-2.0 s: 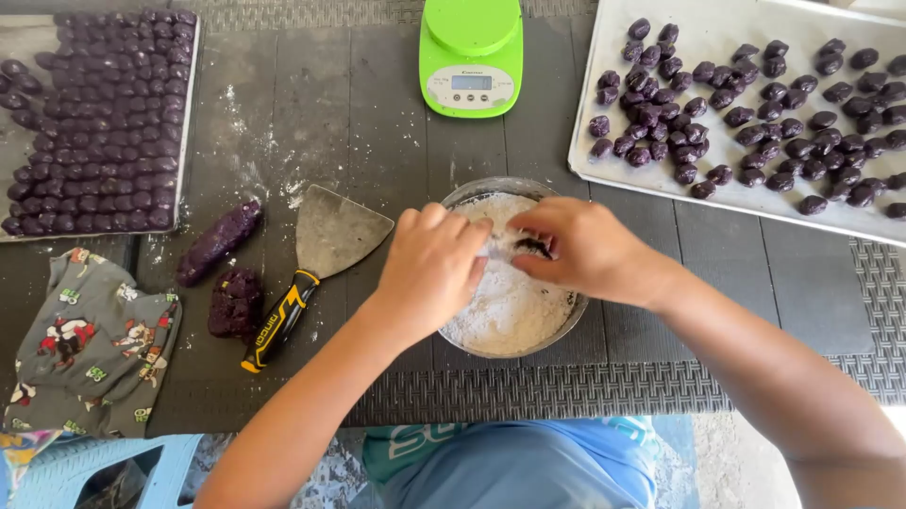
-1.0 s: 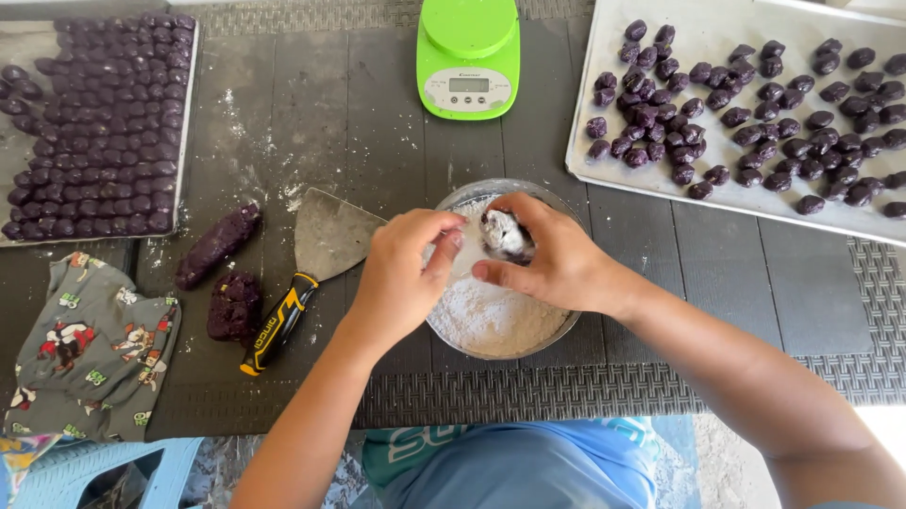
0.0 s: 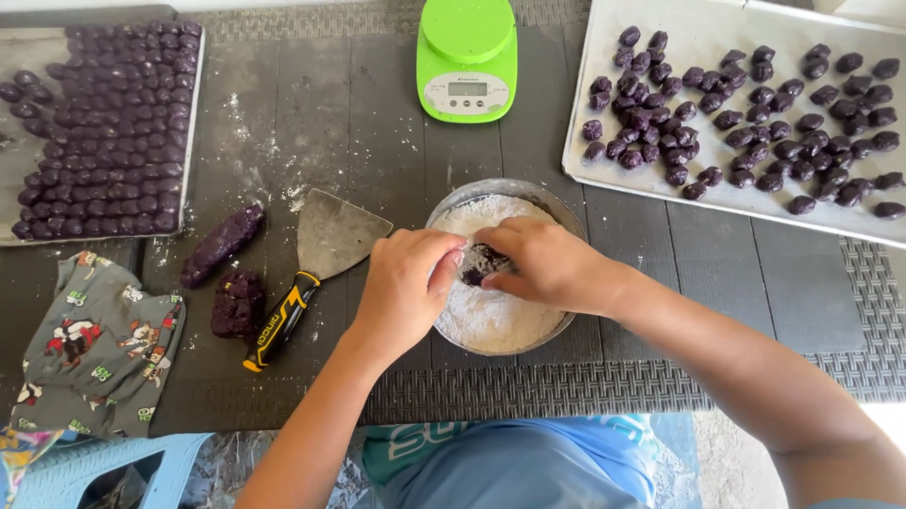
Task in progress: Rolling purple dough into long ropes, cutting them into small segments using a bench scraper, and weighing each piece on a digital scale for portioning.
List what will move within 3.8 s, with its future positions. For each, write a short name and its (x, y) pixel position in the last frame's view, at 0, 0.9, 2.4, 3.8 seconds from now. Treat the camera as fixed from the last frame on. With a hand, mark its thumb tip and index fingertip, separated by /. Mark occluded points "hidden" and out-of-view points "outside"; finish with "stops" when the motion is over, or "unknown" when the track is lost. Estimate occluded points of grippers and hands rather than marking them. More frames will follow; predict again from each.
purple dough portion: (483, 263) (505, 245) (535, 269) (544, 255)
left hand: (458, 257)/(466, 249) (490, 256)/(482, 233) (528, 210)/(494, 137) (562, 262)/(544, 164)
right hand: (486, 283)/(477, 240) (495, 238)/(475, 204) (548, 189)/(494, 210) (536, 201)/(516, 230)

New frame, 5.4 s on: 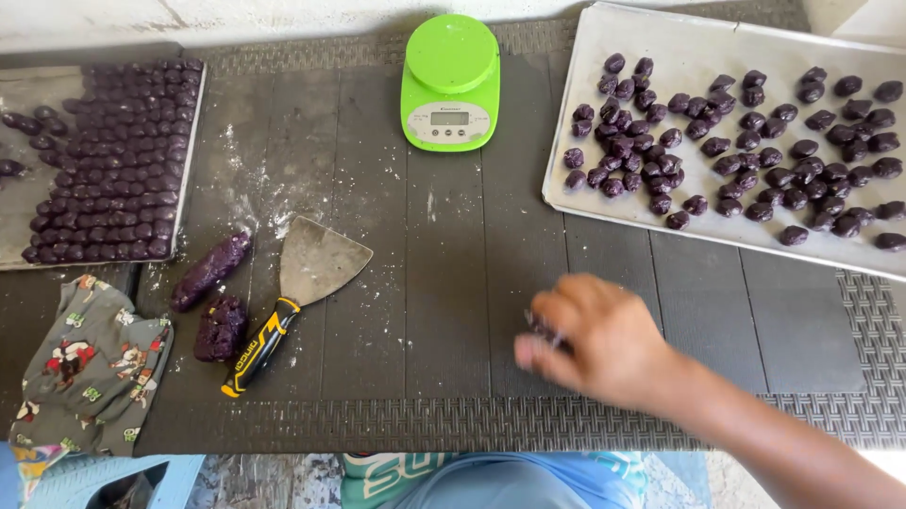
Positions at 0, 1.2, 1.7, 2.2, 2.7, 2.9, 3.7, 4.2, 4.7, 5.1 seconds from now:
purple dough portion: (549, 334) (488, 274) (483, 268) (496, 291) (488, 234) (503, 280) (506, 317) (510, 248) (496, 360) (483, 309)
right hand: (518, 350)/(538, 313) (408, 262)/(420, 180) (495, 279)/(488, 249) (476, 312)/(462, 259) (475, 139)/(490, 86) (497, 297)/(491, 247) (516, 361)/(511, 302) (508, 182)/(521, 129) (581, 370)/(573, 328) (490, 249)/(505, 201)

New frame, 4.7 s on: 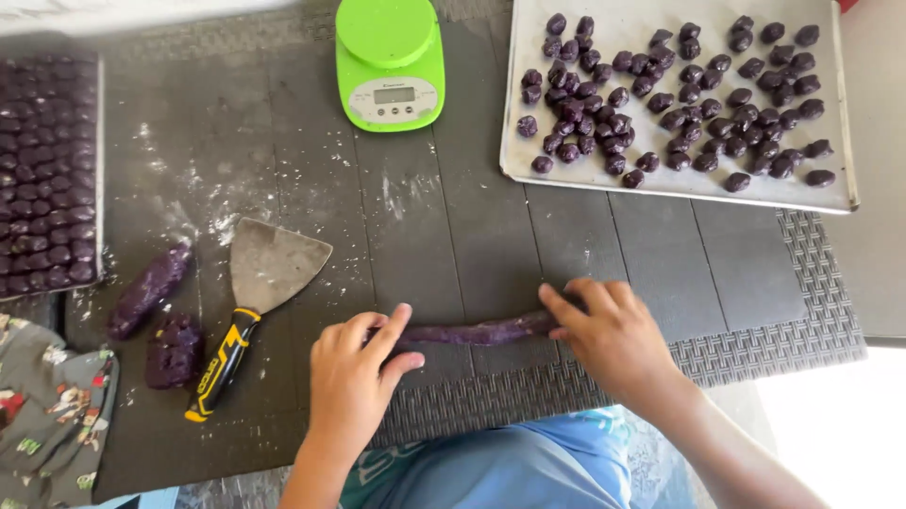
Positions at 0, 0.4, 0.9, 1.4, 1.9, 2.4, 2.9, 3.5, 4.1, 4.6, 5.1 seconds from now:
green digital scale: (389, 61) (389, 61) (389, 61) (385, 58) (367, 159) (383, 169) stops
scraper with yellow and black handle: (249, 310) (249, 310) (249, 310) (249, 310) (215, 319) (747, 207) (625, 220) (550, 248) (507, 264) (475, 297) (455, 311)
purple dough portion: (474, 334) (455, 285) (451, 296) (420, 286) (420, 297) (456, 293) (449, 296) (435, 300) (413, 306) (400, 303) (392, 319)
left hand: (421, 356)/(407, 312) (470, 231)/(439, 188) (481, 313)/(463, 250) (438, 355)/(418, 296) (225, 354)/(194, 343) (554, 280)/(556, 259) (540, 284)/(541, 266) (517, 297)/(513, 276) (489, 318)/(488, 289) (447, 320)/(446, 290) (412, 331)/(406, 304)
right hand: (556, 331)/(544, 292) (454, 223)/(463, 172) (481, 302)/(485, 244) (318, 27)/outside (376, 179)/(340, 126) (836, 166)/(829, 175) (640, 148)/(640, 176) (537, 197)/(542, 224) (495, 206)/(500, 233) (455, 249)/(464, 278) (410, 276)/(424, 305)

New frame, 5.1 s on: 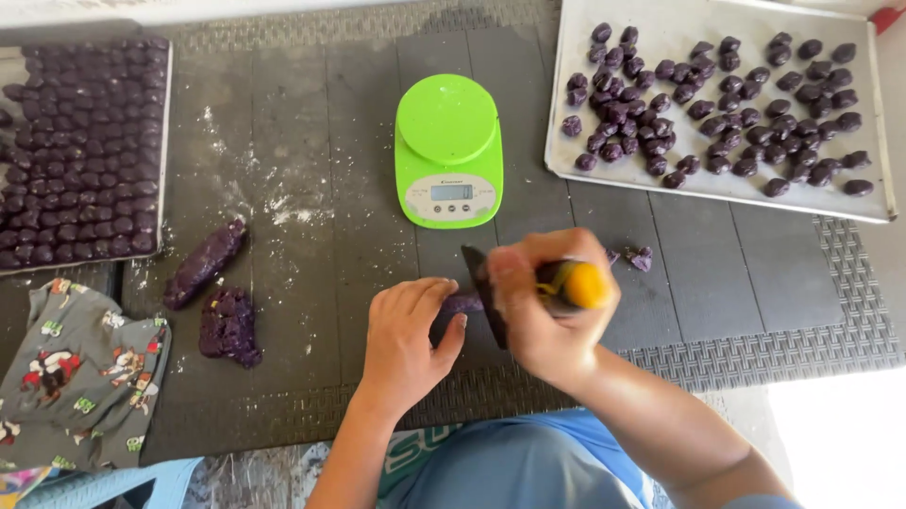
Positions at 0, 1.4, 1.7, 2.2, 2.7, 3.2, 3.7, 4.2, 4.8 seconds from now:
scraper with yellow and black handle: (517, 291) (216, 280) (294, 279) stops
small purple dough piece: hidden hidden (415, 321) (445, 168) (509, 110) (484, 114) (465, 138) (465, 138) (626, 116)
small purple dough piece: hidden hidden hidden (427, 306) (435, 306) (387, 304) (487, 303) (417, 304) (400, 285)
small purple dough piece: hidden hidden hidden (446, 296) (446, 296) (446, 296) (446, 296) (446, 296) (436, 156)
left hand: (461, 316)/(457, 289) (413, 334)/(394, 322) (412, 330)/(405, 318) (447, 168)/(443, 157) (447, 327)/(431, 296) (390, 319)/(388, 304) (504, 328)/(503, 297) (435, 301)/(444, 291) (441, 161)/(446, 142)
right hand: (489, 248)/(503, 276) (177, 312)/(191, 273) (215, 316)/(181, 256) (453, 118)/(450, 65) (590, 116)/(576, 107) (468, 127)/(461, 122) (513, 324)/(508, 302) (495, 148)/(503, 146) (600, 135)/(595, 123)

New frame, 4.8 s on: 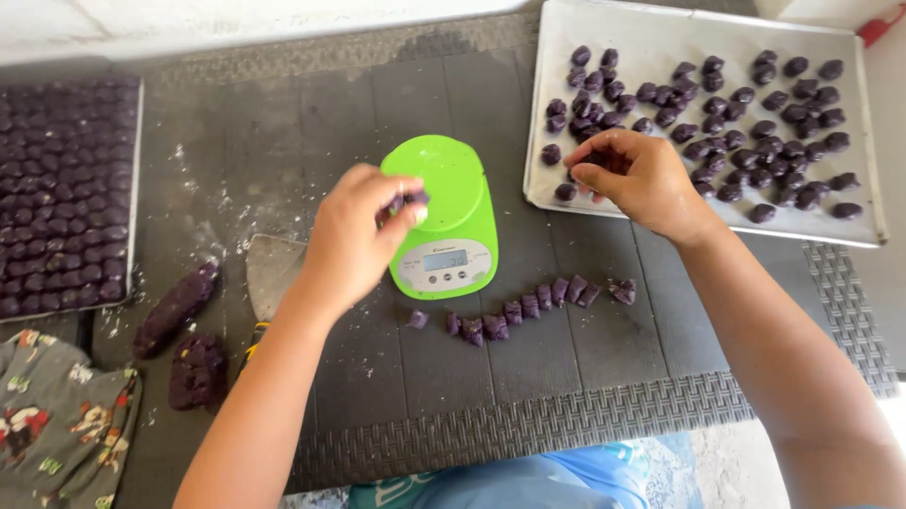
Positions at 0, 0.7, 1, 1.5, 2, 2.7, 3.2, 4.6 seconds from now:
small purple dough piece: (600, 160) (662, 50) stops
small purple dough piece: (371, 341) (349, 319) (401, 322) hidden hidden hidden hidden hidden
small purple dough piece: (408, 201) (427, 178) (427, 178) (439, 180) hidden hidden (530, 350) (502, 337)
small purple dough piece: (418, 320) (418, 320) (408, 319) (399, 319) hidden hidden (413, 315) hidden
left hand: (414, 206)/(418, 186) (350, 327)/(349, 308) (410, 327)/(410, 310) (412, 325)/(401, 310) (452, 324)/(462, 312) (454, 333)/(448, 310) (550, 361)/(534, 330) (475, 357)/(493, 330)
right hand: (578, 171)/(573, 159) (548, 125)/(539, 107) (424, 329)/(417, 326) (434, 187)/(423, 172) (486, 264)/(475, 287) (474, 246)/(472, 281) (516, 300)/(483, 325) (490, 355)/(475, 304)

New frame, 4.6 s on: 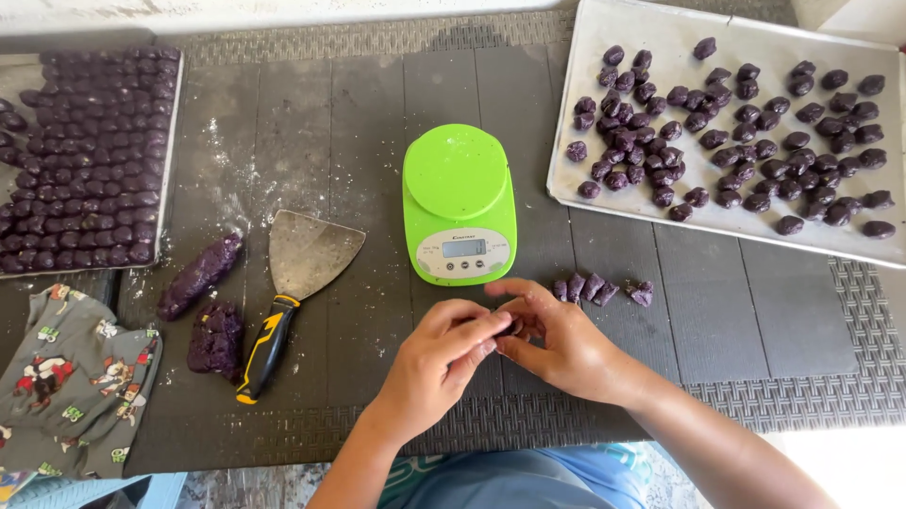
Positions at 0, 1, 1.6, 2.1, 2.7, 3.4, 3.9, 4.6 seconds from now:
small purple dough piece: (512, 325) hidden (455, 191) stops
small purple dough piece: hidden (407, 330) hidden hidden hidden (454, 136) (454, 136) (416, 207)
small purple dough piece: (462, 312) (462, 312) (462, 312) (462, 312) (462, 312) (462, 312) (463, 321) (386, 274)
left hand: (484, 342)/(505, 316) (411, 332)/(420, 312) (473, 384)/(475, 376) (421, 350)/(437, 348) (412, 326)/(428, 346) (396, 215)/(418, 148) (461, 330)/(461, 314) (400, 268)/(402, 250)
right hand: (499, 343)/(487, 292) (480, 164)/(512, 206) (477, 392)/(470, 373) (506, 195)/(498, 189) (461, 267)/(438, 251) (610, 187)/(598, 174) (710, 52)/(694, 76) (416, 222)/(406, 197)

